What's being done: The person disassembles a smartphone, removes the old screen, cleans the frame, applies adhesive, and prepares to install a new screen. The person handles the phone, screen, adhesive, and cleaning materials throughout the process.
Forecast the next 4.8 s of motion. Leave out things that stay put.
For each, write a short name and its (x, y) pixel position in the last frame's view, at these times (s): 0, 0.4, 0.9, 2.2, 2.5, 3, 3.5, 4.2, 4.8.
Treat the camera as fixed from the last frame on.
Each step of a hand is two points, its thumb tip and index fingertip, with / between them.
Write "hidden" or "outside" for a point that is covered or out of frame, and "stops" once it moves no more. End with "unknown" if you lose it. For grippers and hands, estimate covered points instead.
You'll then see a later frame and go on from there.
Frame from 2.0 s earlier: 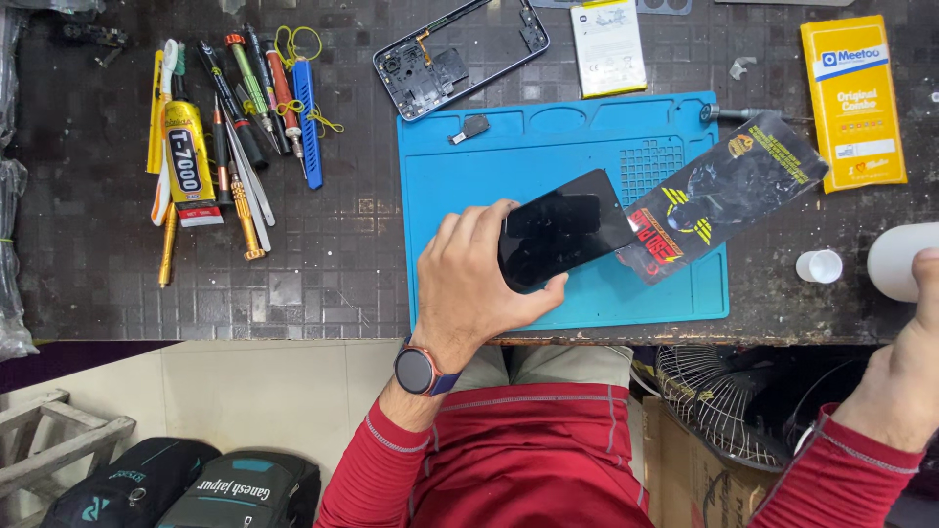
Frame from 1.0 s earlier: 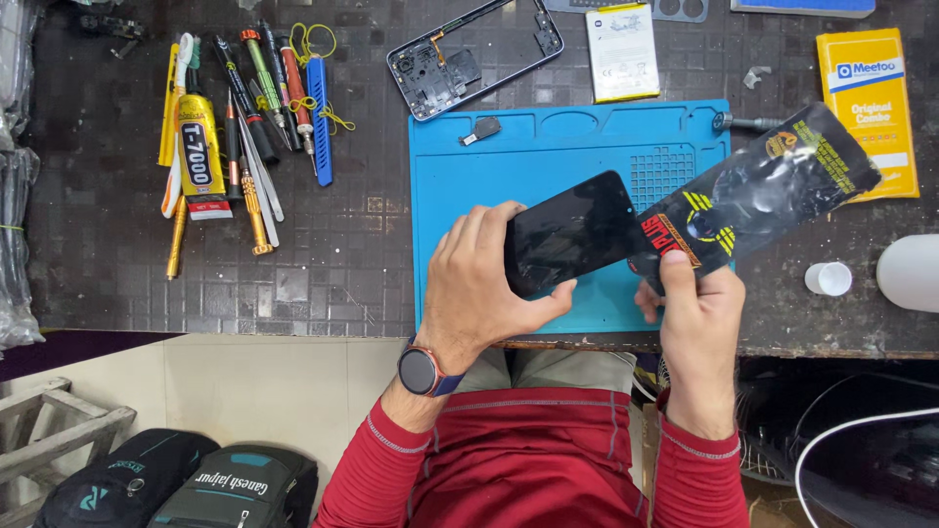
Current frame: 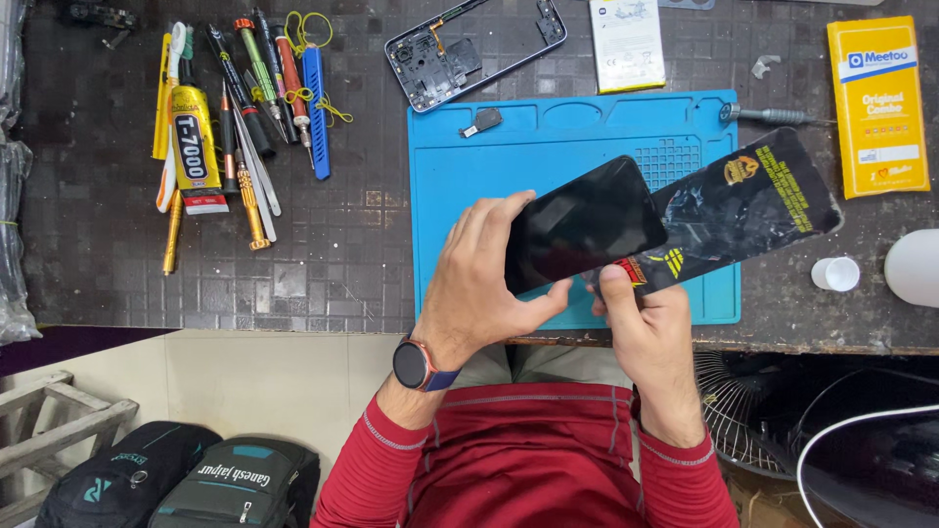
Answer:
phone display panel with orange flex cable: (582, 226) (585, 220) (555, 230) (515, 273) (514, 277) (488, 281) (485, 277) (481, 278) (475, 285)
phone midframe with silver plate: (582, 229) (585, 223) (558, 233) (532, 272) (531, 274) (518, 269) (517, 264) (512, 270) (522, 266)
black printed plastic sheet: (712, 217) (737, 233) (624, 264) (558, 346) (558, 329) (563, 346) (768, 246) (725, 219) (725, 219)
small white bottle cap: (835, 274) (835, 274) (835, 274) (835, 274) (835, 274) (835, 274) (835, 274) outside hidden
left hand: (561, 282)/(527, 192) (537, 293)/(528, 185) (527, 296)/(512, 190) (549, 318)/(487, 213) (546, 310)/(482, 217) (542, 310)/(474, 218) (532, 305)/(471, 216) (528, 308)/(467, 220) (518, 312)/(458, 228)
right hand: (610, 268)/(592, 286) (606, 267)/(596, 281) (532, 293)/(537, 287) (551, 320)/(548, 307) (551, 318)/(547, 306) (542, 319)/(549, 310) (653, 297)/(669, 286) (865, 286)/(900, 266) outside

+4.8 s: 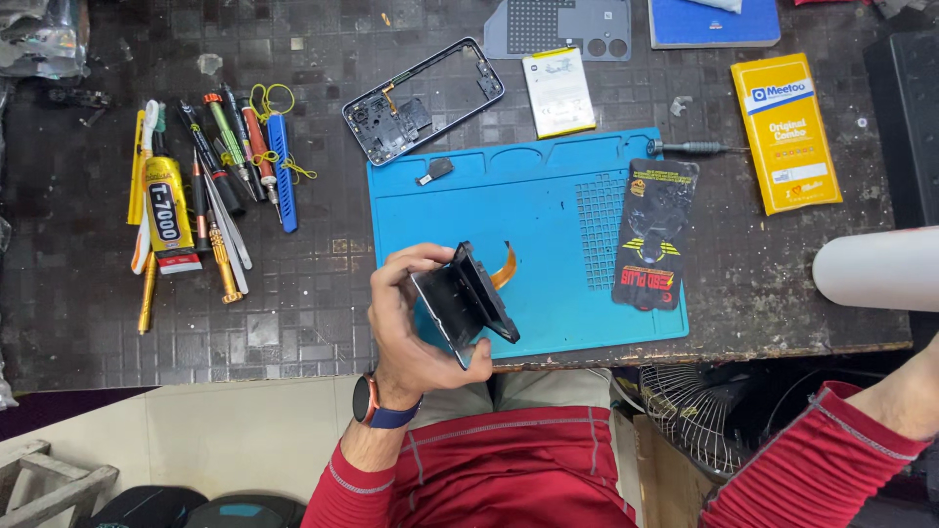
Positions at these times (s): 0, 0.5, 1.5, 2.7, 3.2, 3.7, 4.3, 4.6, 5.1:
phone display panel with orange flex cable: (446, 312) (442, 314) (433, 315) (444, 322) (436, 320) (413, 329) (377, 323) (369, 311) (360, 300)
phone midframe with silver plate: (487, 292) (501, 276) (476, 297) (496, 299) (528, 266) (545, 258) (544, 272) (545, 284) (549, 303)
black printed plastic sheet: (654, 235) (654, 235) (654, 235) (654, 235) (654, 235) (668, 217) (698, 196) stops
white plastic bottle: (880, 270) (880, 270) (863, 258) hidden (301, 48) stops
gray-handled screwdriver: (693, 147) (693, 147) (693, 147) (693, 147) (693, 147) (697, 143) (714, 89) stops
left hand: (489, 335)/(426, 262) (487, 333)/(425, 267) (474, 332)/(448, 268) (478, 332)/(448, 273) (494, 325)/(445, 278) (490, 319)/(437, 283) (462, 326)/(401, 283) (439, 323)/(391, 279) (402, 316)/(390, 270)
right hand: (876, 238)/(896, 219) (874, 238)/(889, 220) (871, 225)/(879, 208) unknown

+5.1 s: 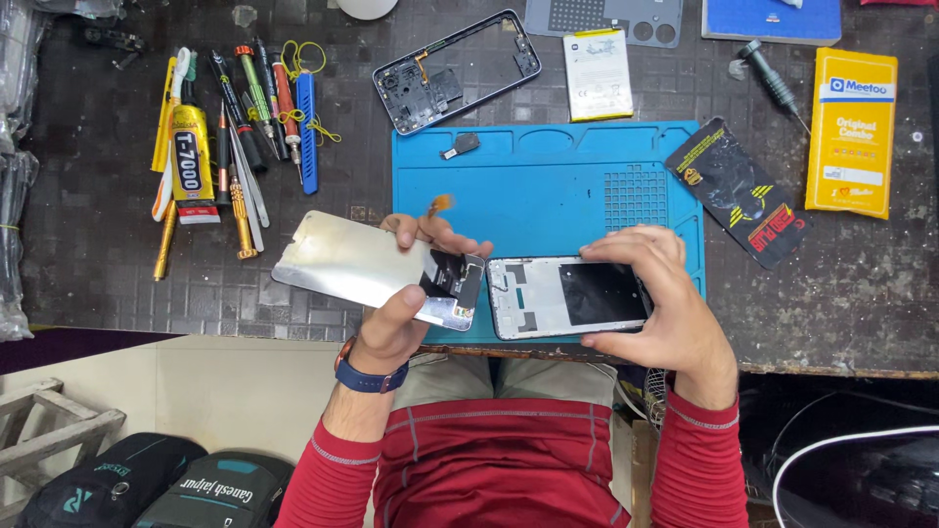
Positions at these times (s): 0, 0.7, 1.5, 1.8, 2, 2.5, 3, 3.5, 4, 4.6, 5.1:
phone display panel with orange flex cable: (379, 271) (352, 260) (443, 252) (461, 253) (472, 257) (490, 288) (603, 201) (695, 21) outside stops
phone midframe with silver plate: (569, 296) (605, 269) (580, 257) (587, 255) (584, 263) (584, 263) (584, 263) (584, 263) (584, 263) (581, 261) (564, 269)
left hand: (420, 292)/(411, 244) (356, 272)/(403, 217) (437, 241)/(466, 205) (468, 256)/(489, 241) (478, 266)/(486, 249) (496, 299)/(506, 269) (456, 257)/(498, 232) (464, 257)/(489, 225) (466, 255)/(490, 228) (447, 247)/(467, 222) (440, 246)/(450, 229)
right hand: (588, 344)/(593, 258) (602, 321)/(630, 239) (579, 304)/(612, 242) (598, 285)/(638, 233) (613, 290)/(639, 263) (539, 344)/(533, 331) (697, 233)/(669, 232) (745, 48)/(729, 62) (705, 181)/(720, 158) (594, 322)/(649, 238) (586, 323)/(637, 252)

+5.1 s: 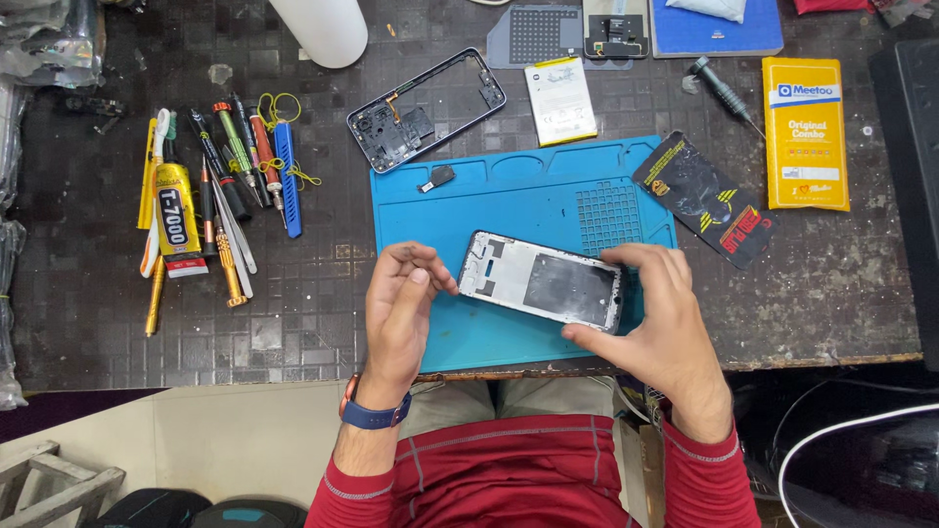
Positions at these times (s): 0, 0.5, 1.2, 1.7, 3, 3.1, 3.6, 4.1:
phone midframe with silver plate: (540, 282) (531, 290) (531, 290) (548, 277) (518, 305) (520, 295) (502, 280) (511, 276)
left hand: (421, 272)/(429, 255) (493, 310)/(468, 244) (489, 336)/(492, 330) (488, 319)/(465, 250) (452, 283)/(431, 248) (439, 278)/(424, 247) (428, 283)/(430, 250) (455, 291)/(453, 256)
right hand: (570, 331)/(609, 257) (566, 329)/(600, 271) (589, 302)/(595, 303) (596, 299)/(601, 310) (584, 292)/(596, 265) (591, 288)/(601, 263) (609, 284)/(609, 251) (604, 266)/(612, 250)

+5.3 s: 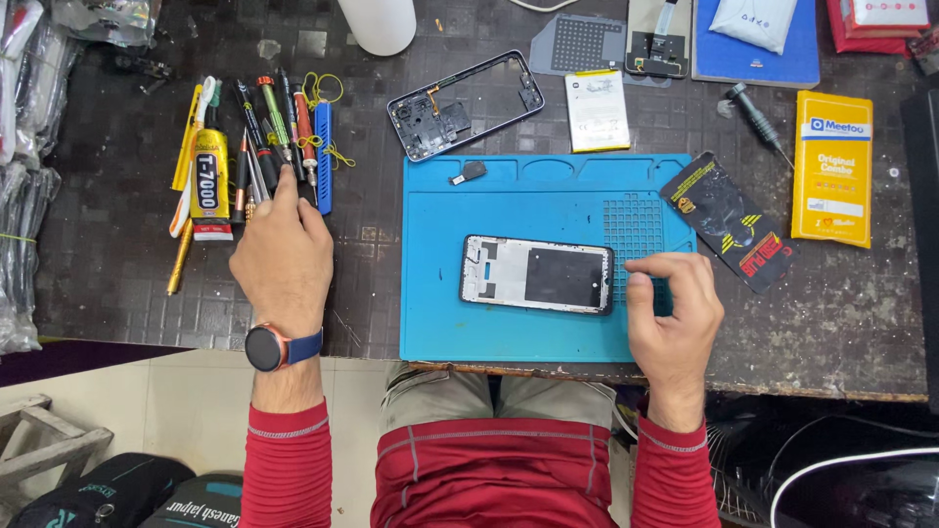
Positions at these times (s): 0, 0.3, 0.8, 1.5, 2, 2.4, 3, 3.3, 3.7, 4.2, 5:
phone midframe with silver plate: (537, 274) (537, 274) (537, 274) (537, 274) (537, 274) (537, 274) (537, 274) (537, 274) (551, 273) (528, 304) (529, 300)
thin flat metal pry tool: (264, 191) (263, 192) (262, 191) (326, 299) (358, 340) (452, 367) (604, 410) (692, 399) (665, 369) (630, 331) (598, 279)
left hand: (307, 204)/(283, 169) (310, 209)/(282, 168) (305, 210)/(281, 163) (345, 324)/(306, 291) (367, 380)/(359, 353) (369, 368)/(366, 359) (559, 401)/(560, 389) (544, 358)/(536, 300) (527, 311)/(525, 254) (495, 286)/(495, 278) (511, 278)/(525, 263)
right hand: (636, 271)/(638, 268) (637, 269)/(638, 267) (639, 269)/(638, 265) (641, 270)/(641, 266) (644, 272)/(645, 268) (659, 284)/(660, 283) (573, 408)/(550, 390) (662, 383)/(628, 369) (665, 379)/(619, 347) (631, 344)/(627, 299) (596, 289)/(601, 270)

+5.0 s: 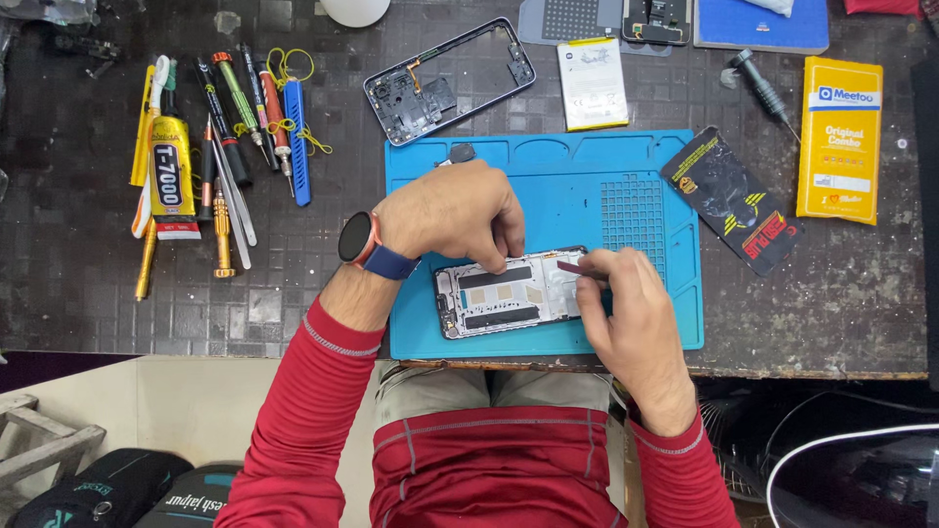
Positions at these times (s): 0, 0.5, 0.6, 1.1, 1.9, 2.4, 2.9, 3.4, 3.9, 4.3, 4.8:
left hand: (493, 270)/(508, 252) (492, 270)/(505, 254) (492, 269)/(508, 255) (491, 268)/(504, 254) (492, 269)/(506, 255) (513, 266)/(506, 254) (513, 267)/(504, 257) (507, 267)/(517, 256) (543, 196)/(559, 144) (543, 189)/(538, 132) (562, 212)/(563, 187)
right hand: (583, 279)/(588, 259) (568, 280)/(582, 275) (568, 279)/(584, 274) (568, 277)/(584, 274) (563, 276)/(576, 271) (567, 276)/(580, 273) (570, 277)/(586, 276) (566, 278)/(582, 277) (569, 281)/(584, 277) (571, 281)/(589, 280) (570, 287)/(586, 286)

